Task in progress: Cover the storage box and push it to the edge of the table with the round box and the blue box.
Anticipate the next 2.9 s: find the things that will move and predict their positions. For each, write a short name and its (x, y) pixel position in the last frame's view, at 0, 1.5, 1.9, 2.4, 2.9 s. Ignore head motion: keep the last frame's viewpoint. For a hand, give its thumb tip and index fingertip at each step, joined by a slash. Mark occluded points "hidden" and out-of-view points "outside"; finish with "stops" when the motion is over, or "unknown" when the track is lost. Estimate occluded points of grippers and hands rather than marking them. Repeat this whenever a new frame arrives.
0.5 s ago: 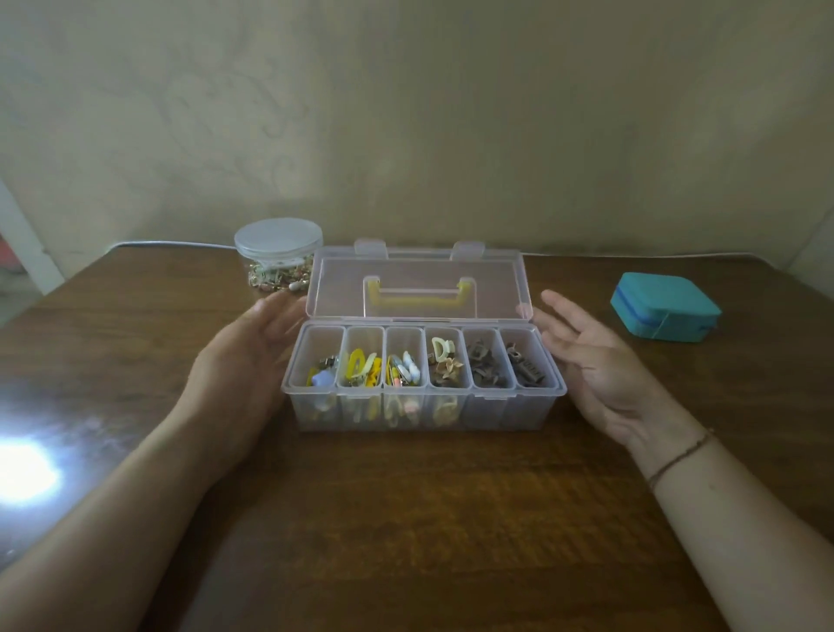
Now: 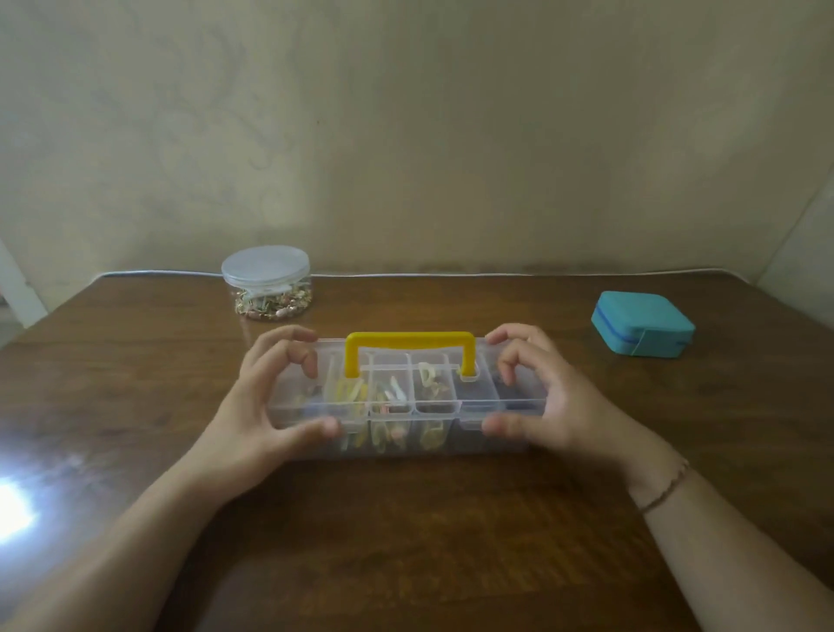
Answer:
clear storage box with yellow handle: (409, 397) (397, 257) (391, 254) (403, 254) (403, 254)
round clear jar of jewelry: (268, 283) (268, 283) (268, 283) (307, 195) (352, 223)
blue zippered box: (642, 324) (642, 324) (642, 324) (630, 319) (576, 282)
left hand: (342, 424)/(319, 387) (360, 258)/(348, 247) (315, 280)/(279, 240) (339, 214)/(283, 163) (371, 279)/(286, 231)
right hand: (478, 424)/(499, 393) (439, 259)/(444, 239) (391, 261)/(411, 227) (582, 326)/(622, 320) (550, 282)/(581, 256)

